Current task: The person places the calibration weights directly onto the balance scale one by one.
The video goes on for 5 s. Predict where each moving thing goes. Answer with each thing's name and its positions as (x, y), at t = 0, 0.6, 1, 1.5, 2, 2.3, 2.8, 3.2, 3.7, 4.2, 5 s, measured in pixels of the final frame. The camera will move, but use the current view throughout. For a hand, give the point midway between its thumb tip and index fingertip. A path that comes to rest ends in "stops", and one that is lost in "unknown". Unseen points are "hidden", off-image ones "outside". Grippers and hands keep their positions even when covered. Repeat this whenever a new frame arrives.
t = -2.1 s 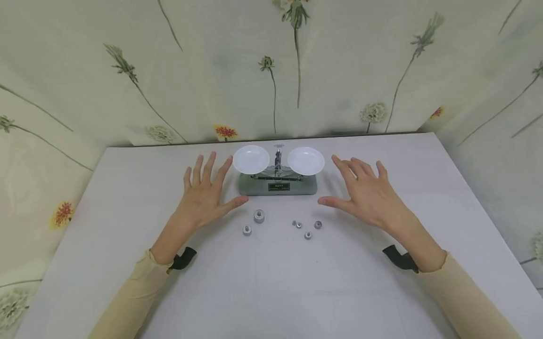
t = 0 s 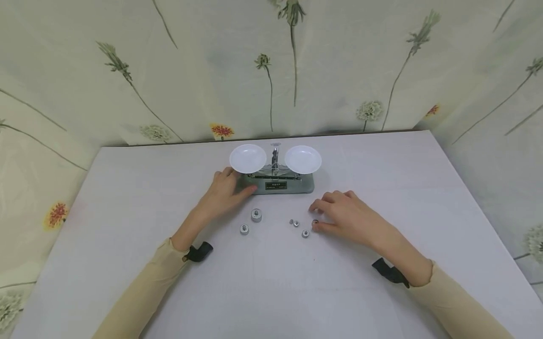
medium silver calibration weight: (315, 223) (315, 222) (317, 218) (320, 200) (320, 192) (320, 189) (318, 178) (316, 167) (309, 164) stops
right hand: (322, 219) (322, 225) (324, 221) (326, 205) (327, 196) (326, 193) (324, 182) (323, 171) (316, 167) stops

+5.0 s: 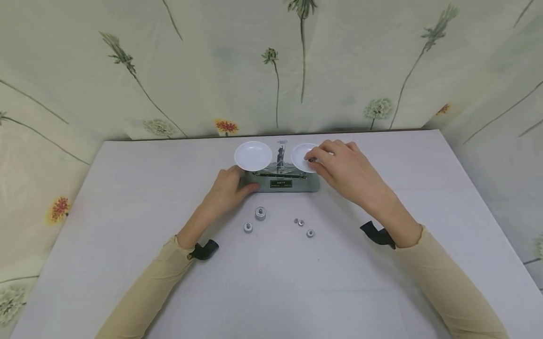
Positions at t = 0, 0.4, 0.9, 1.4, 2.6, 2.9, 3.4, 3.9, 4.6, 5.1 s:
right hand: (320, 164) (319, 165) (321, 163) (324, 164) (312, 205) (310, 215) (306, 225) (306, 226) stops

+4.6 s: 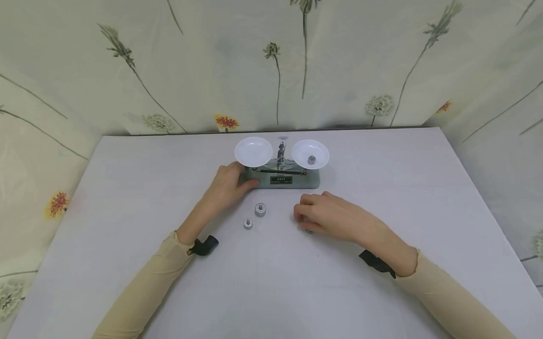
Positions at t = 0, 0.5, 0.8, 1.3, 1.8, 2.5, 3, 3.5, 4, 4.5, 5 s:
small silver calibration weight: (301, 218) (301, 218) (301, 218) (301, 218) (301, 218) (301, 218) (302, 218) (303, 217) (305, 211) (306, 207) (310, 203)
right hand: (311, 223) (311, 223) (310, 222) (310, 222) (310, 220) (311, 221) (312, 221) (312, 220) (315, 217) (317, 213) (318, 208)

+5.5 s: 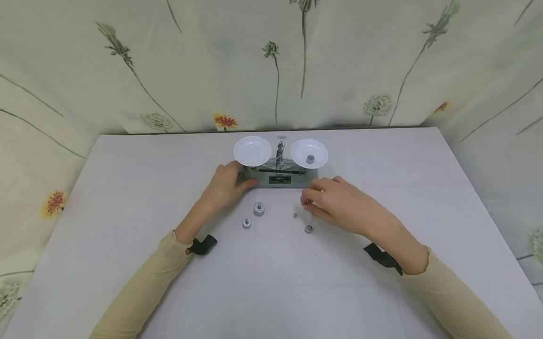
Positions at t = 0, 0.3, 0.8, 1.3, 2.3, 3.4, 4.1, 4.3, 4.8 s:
small silver calibration weight: (309, 202) (309, 202) (314, 193) (319, 187) (325, 165) (320, 157) stops
right hand: (317, 207) (317, 206) (322, 198) (325, 191) (332, 170) (329, 161) stops

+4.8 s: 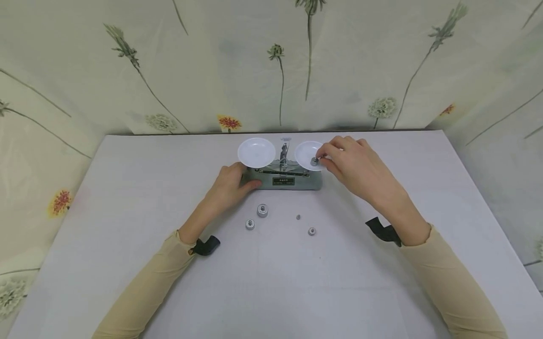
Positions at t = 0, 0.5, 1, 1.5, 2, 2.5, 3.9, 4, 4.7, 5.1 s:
right hand: (331, 161) (330, 162) (330, 163) (327, 171) (320, 183) (317, 190) (309, 209) (308, 209) (307, 213) (306, 214)

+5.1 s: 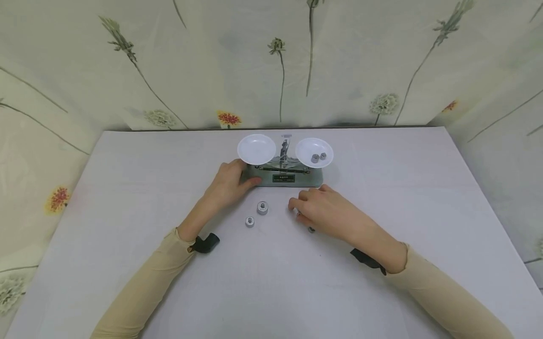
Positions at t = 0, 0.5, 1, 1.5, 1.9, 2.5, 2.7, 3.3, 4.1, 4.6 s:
tiny silver calibration weight: (298, 214) (298, 214) (298, 213) (300, 211) (304, 205) (316, 186) (317, 181) (324, 171) (323, 161) (322, 159)
right hand: (307, 212) (307, 213) (310, 214) (313, 211) (317, 205) (326, 190) (328, 185) (334, 173) (331, 164) (331, 162)

